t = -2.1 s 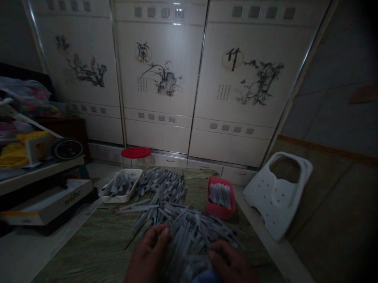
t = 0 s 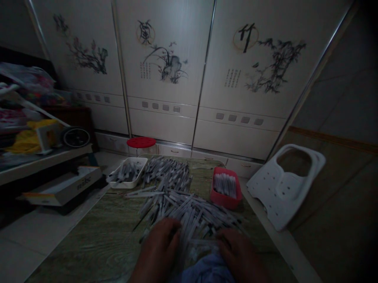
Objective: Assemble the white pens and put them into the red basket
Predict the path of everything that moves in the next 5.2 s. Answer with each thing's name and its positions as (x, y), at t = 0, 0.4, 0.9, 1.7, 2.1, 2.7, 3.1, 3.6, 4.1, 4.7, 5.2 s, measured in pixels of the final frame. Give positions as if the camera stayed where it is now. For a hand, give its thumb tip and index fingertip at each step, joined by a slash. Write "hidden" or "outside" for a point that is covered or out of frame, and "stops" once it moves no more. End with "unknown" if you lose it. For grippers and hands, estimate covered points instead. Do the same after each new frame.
left hand: (177, 232)/(182, 230) (184, 251)/(195, 243) (185, 247)/(193, 244) (186, 230)/(186, 231) (184, 220)/(179, 225) (180, 218)/(176, 222) (178, 219)/(174, 223) (179, 219)/(175, 223) (180, 218)/(174, 220) (172, 215)/(169, 218) (167, 215)/(166, 217)
right hand: (223, 242)/(216, 241) (210, 250)/(202, 240) (214, 251)/(205, 243) (240, 226)/(232, 221) (232, 230)/(227, 229) (215, 236)/(206, 230) (228, 229)/(221, 228) (225, 239)/(220, 238) (214, 241)/(210, 243) (219, 233)/(214, 234) (214, 241)/(207, 235)

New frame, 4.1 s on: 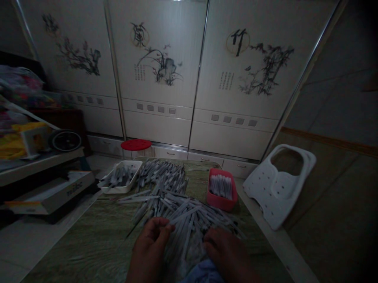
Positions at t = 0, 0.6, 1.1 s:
left hand: (174, 223)/(169, 226) (166, 221)/(163, 223) (161, 220)/(160, 222)
right hand: (210, 245)/(206, 247) (215, 237)/(210, 237) (210, 245)/(203, 239)

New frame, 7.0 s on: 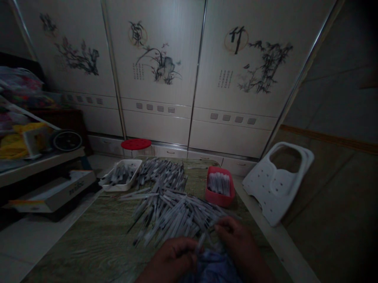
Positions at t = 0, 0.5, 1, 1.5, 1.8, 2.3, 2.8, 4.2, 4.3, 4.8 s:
white pen barrel: (200, 243) (204, 249) (204, 250) (204, 252) (206, 257) (210, 259) (209, 258) (208, 259) stops
small black pen tip: (212, 228) (210, 235) (210, 239) (210, 242) hidden hidden hidden hidden hidden hidden
left hand: (199, 260)/(203, 255) (204, 268)/(210, 264) (204, 270)/(210, 265) (205, 270)/(211, 268) (206, 274)/(210, 271) (205, 279)/(210, 268) (208, 275)/(212, 272) (209, 277)/(212, 275) (209, 276)/(212, 273) (209, 281)/(210, 273)
right hand: (218, 227)/(216, 230) (212, 235)/(213, 237) (212, 239)/(213, 241) (213, 244)/(213, 243) (215, 246)/(219, 249) (217, 236)/(225, 257) (215, 237)/(226, 256) (213, 238)/(225, 255) (214, 237)/(223, 255) (214, 241)/(226, 259)

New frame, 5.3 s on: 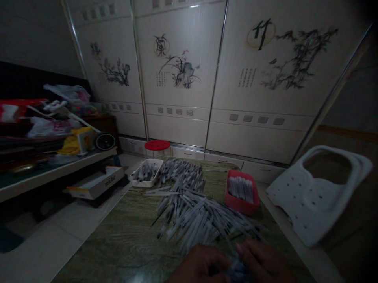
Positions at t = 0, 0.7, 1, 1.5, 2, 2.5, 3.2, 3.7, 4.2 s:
white pen barrel: (234, 263) (233, 259) (235, 262) (233, 247) (222, 222) (212, 229) (202, 229) (203, 231) (197, 241)
left hand: outside/(233, 279) (236, 274)/(239, 279) (234, 277)/(237, 280) (225, 260)/(230, 251) (203, 219)/(207, 222) (200, 218)/(202, 220) (197, 220)/(199, 221) (198, 220)/(201, 222) (198, 217)/(204, 223)
right hand: (237, 245)/(246, 267) (238, 240)/(238, 258) (240, 243)/(240, 262) (240, 235)/(243, 254) (252, 223)/(245, 228) unknown

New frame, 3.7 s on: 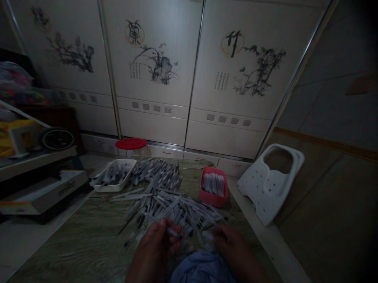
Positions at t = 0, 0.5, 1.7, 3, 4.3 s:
white pen barrel: (173, 233) (166, 244) (200, 234) (164, 245) (163, 245)
left hand: (169, 222)/(171, 223) (168, 219)/(175, 224) (199, 246)/(200, 254) (170, 221)/(176, 221) (171, 221)/(177, 222)
right hand: (220, 237)/(215, 237) (228, 235)/(220, 231) (217, 224)/(217, 223) (220, 233)/(217, 233) (213, 248)/(212, 247)

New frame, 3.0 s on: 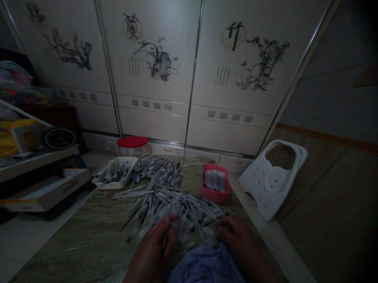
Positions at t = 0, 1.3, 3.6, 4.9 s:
white pen barrel: (165, 240) (165, 241) (202, 237) (194, 215)
translucent pen cap: hidden (207, 238) hidden (201, 196)
left hand: (171, 217)/(177, 217) (172, 216)/(178, 217) (200, 244)/(203, 256) (185, 221)/(187, 218)
right hand: (221, 228)/(218, 228) (215, 242)/(213, 242) unknown

